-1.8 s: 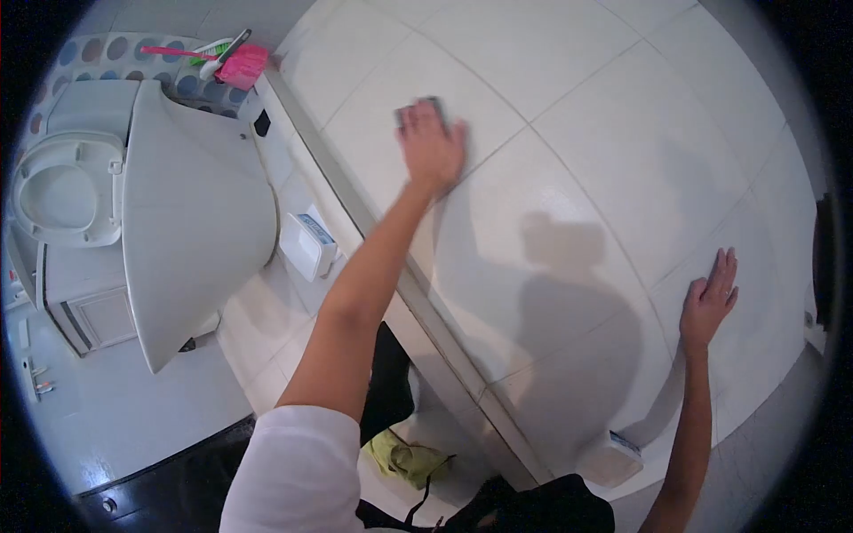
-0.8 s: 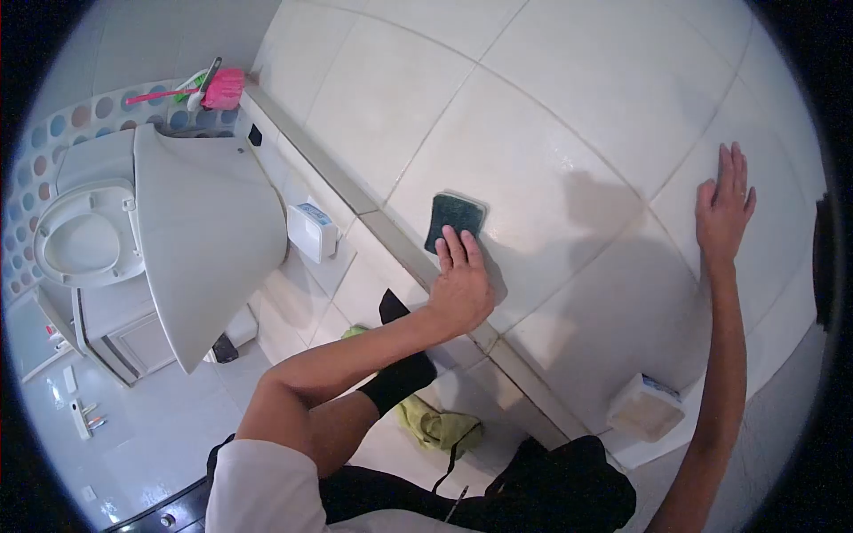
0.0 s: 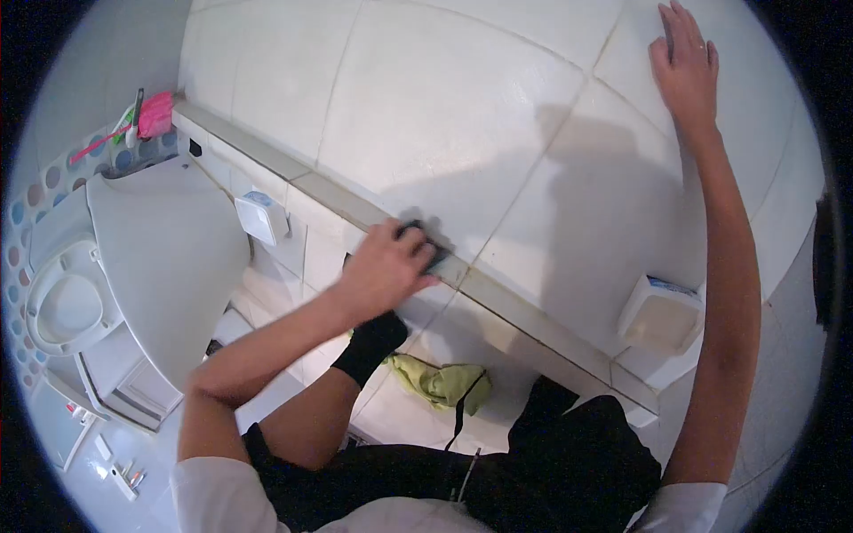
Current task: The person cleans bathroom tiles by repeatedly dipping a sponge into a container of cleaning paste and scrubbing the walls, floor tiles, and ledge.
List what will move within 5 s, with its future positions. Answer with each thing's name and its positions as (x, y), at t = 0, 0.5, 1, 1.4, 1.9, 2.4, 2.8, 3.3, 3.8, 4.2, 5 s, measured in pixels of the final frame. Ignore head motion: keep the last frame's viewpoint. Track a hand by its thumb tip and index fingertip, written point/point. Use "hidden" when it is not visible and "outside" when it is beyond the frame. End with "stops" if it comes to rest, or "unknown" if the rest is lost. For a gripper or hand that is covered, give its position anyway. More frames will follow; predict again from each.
green scouring sponge: (421, 245) (315, 178) (322, 224) (419, 281) (431, 203) (709, 398) (671, 329) (647, 355) (364, 267) (331, 229) (355, 252)
left hand: (434, 284)/(434, 258) (330, 197)/(328, 180) (333, 247)/(333, 217) (403, 296)/(438, 284) (413, 211)/(430, 178) (498, 255)/(520, 215) (329, 274)/(341, 257) (325, 269)/(335, 252) (261, 191)/(268, 178) (254, 185)/(260, 176) (228, 162)/(232, 149)
right hand: (668, 42)/(666, 7) (675, 47)/(672, 12) (664, 36)/(659, 3) (651, 48)/(652, 10) (468, 300)/(473, 254) (698, 416)/(722, 388) (662, 352)/(679, 335) (655, 373)/(661, 342) (395, 315)/(365, 296) (359, 277)/(335, 258) (358, 270)/(332, 247)

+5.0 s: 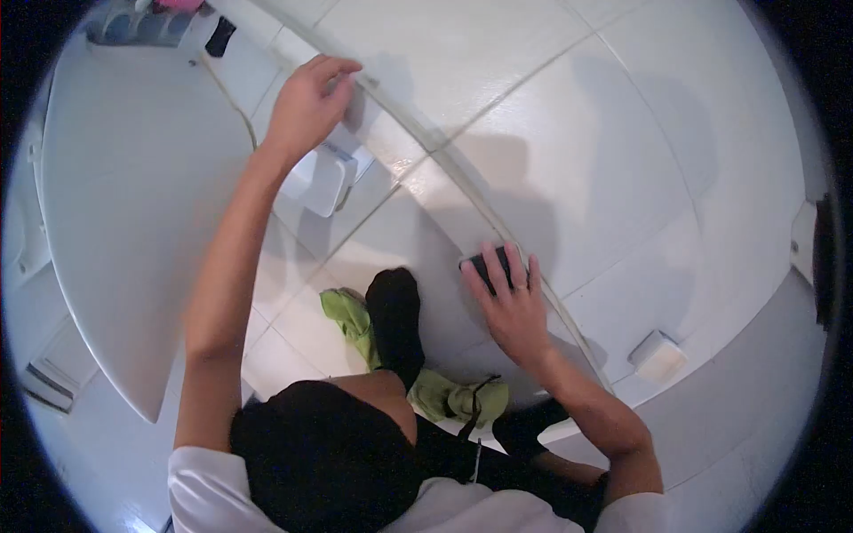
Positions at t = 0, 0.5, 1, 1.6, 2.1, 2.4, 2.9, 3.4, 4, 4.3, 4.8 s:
green scouring sponge: (490, 269) (469, 251) (324, 107) (332, 118) (297, 124) (240, 96) (251, 89) (256, 85) (220, 49) (204, 49) (260, 104)
empty white plastic tub: (320, 179) (320, 179) (320, 179) (277, 214) (259, 234) stops
left hand: (350, 80)/(358, 66) (291, 156)/(291, 133) (369, 112)/(333, 86) (363, 136)/(334, 101) (307, 114)/(280, 103) (251, 92)/(232, 88) (248, 86)/(246, 88) (251, 76)/(240, 82) (221, 44)/(208, 44) (210, 31)/(200, 36) (246, 103)/(245, 102)
right hand: (481, 287)/(461, 255) (455, 263)/(441, 226) (427, 130)/(413, 100) (342, 229)/(334, 191) (488, 106)/(502, 67) (477, 121)/(491, 79) stops

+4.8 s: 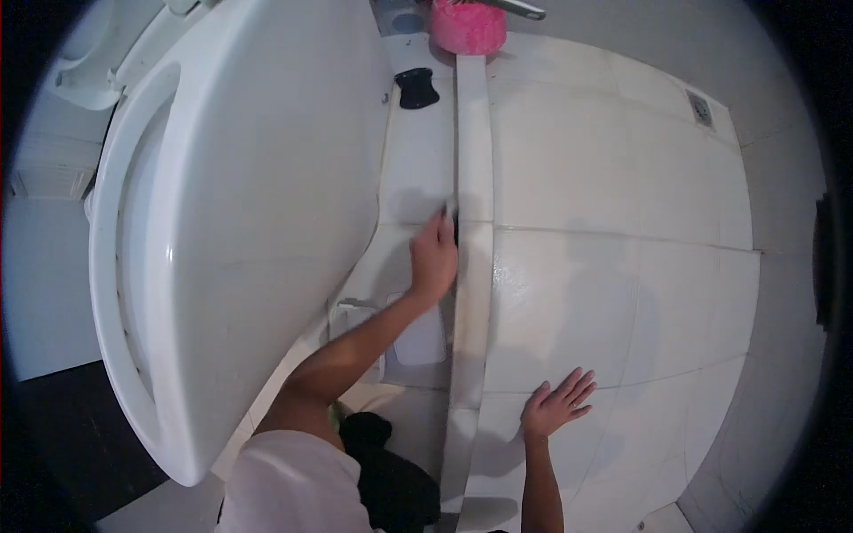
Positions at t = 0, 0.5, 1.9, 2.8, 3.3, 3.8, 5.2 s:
green scouring sponge: (449, 220) (425, 267) (418, 314) (453, 424) (437, 430) (407, 493) outside
left hand: (444, 207)/(436, 194) (432, 289)/(452, 263) (420, 334)/(431, 314) (435, 434)/(440, 430) (412, 432)/(437, 437) (385, 488)/(393, 497) outside/(479, 531)
right hand: (550, 383)/(582, 370) (548, 382)/(580, 369) (450, 443)/(459, 427) outside/(479, 528) outside outside outside

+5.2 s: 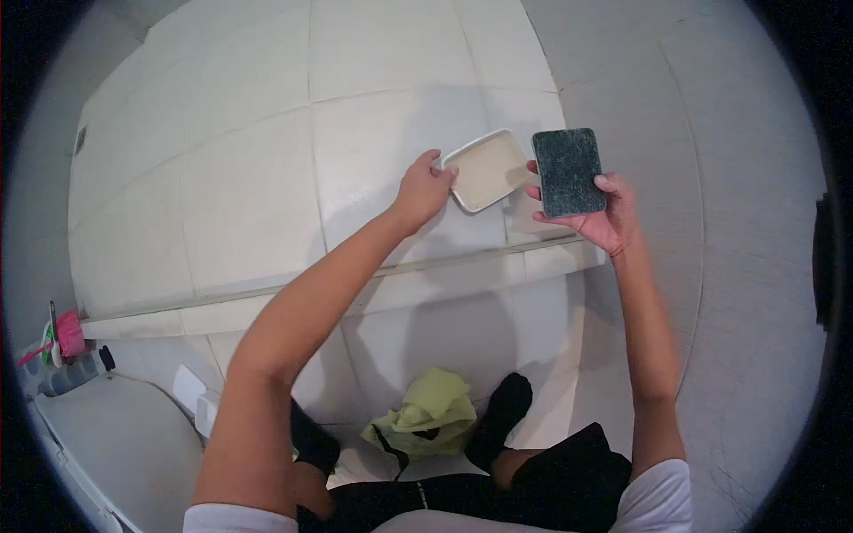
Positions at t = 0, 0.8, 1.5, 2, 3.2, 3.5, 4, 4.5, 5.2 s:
green scouring sponge: (569, 172) (477, 197) (455, 195) (459, 183) (319, 291) (450, 285) (376, 288) (312, 292) (237, 324)
tub of beige cleaning paste: (488, 169) (464, 183) stops
left hand: (453, 174)/(438, 161) (431, 171)/(434, 166) (421, 162)/(431, 163) (420, 165)/(431, 162) (207, 289)/(210, 281) (155, 335)/(158, 328) (150, 321)/(153, 312) (144, 317)/(145, 309) (149, 289)/(152, 281)
right hand: (599, 175)/(547, 155) (469, 226)/(472, 197) (463, 170)/(450, 190) (463, 201)/(465, 184) (358, 310)/(329, 306) (455, 308)/(420, 304) (370, 320)/(351, 305) (319, 311)/(296, 301) (259, 343)/(230, 332)

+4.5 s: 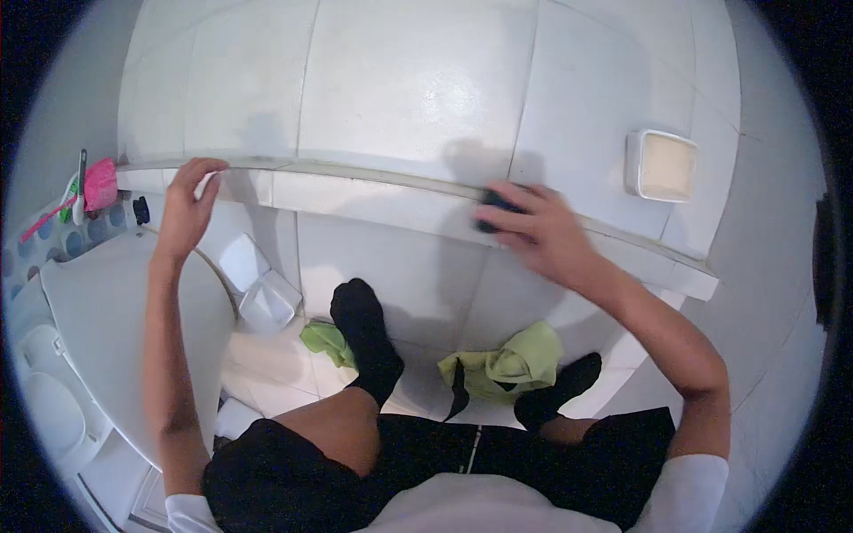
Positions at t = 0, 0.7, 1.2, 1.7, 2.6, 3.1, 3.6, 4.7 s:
green scouring sponge: (497, 211) (362, 212) (638, 277) (570, 245) (511, 209) hidden hidden (480, 196)
left hand: (216, 175)/(222, 164) (235, 138)/(242, 128) (273, 121)/(280, 112) (371, 208)/(380, 168) (398, 225)/(435, 183) (398, 232)/(418, 179) (404, 236)/(383, 155) (406, 235)/(374, 152)
right hand: (495, 234)/(473, 213) (385, 243)/(349, 219) (636, 299)/(610, 282) (582, 272)/(557, 253) (519, 241)/(504, 215) (560, 224)/(566, 227) (579, 214)/(585, 217) (482, 216)/(498, 196)

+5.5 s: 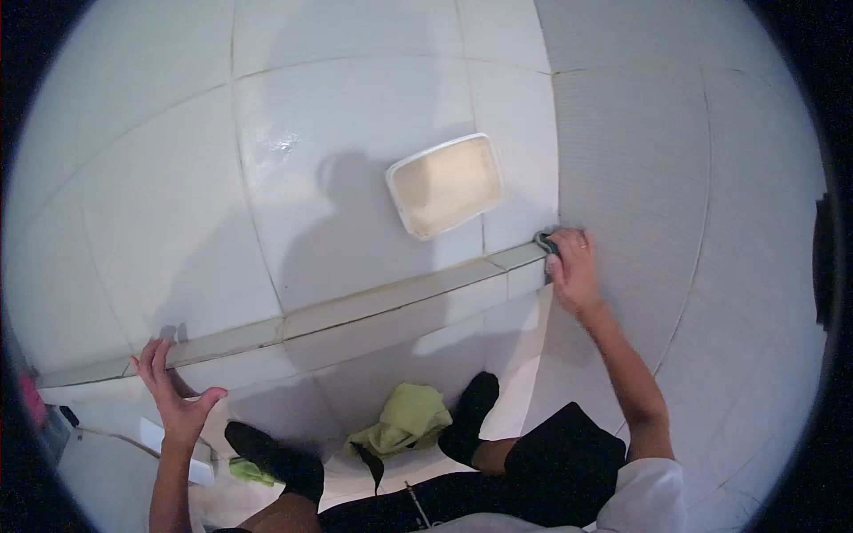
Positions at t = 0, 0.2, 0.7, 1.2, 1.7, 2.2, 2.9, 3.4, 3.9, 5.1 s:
green scouring sponge: (548, 245) (520, 270) (558, 257) (563, 218) (551, 196) (437, 167) (493, 200) (488, 311) (495, 280) (223, 341)
tub of beige cleaning paste: (445, 185) (445, 185) (445, 185) (445, 185) (444, 182) (426, 190) (435, 191) stops
left hand: (227, 395)/(164, 342) (226, 395)/(163, 341) (217, 369)/(192, 330) (376, 218)/(368, 197) (406, 187)/(402, 161) (382, 182)/(390, 156) (364, 181)/(370, 158) (213, 331)/(218, 313) (133, 371)/(127, 351) (132, 357)/(118, 333)
right hand: (533, 267)/(540, 242) (516, 294)/(521, 260) (549, 270)/(558, 234) (595, 197)/(566, 198) (561, 205)/(546, 194) (450, 193)/(448, 179) (507, 229)/(488, 194) (501, 334)/(476, 327) (470, 305)/(459, 276) (268, 385)/(233, 360)

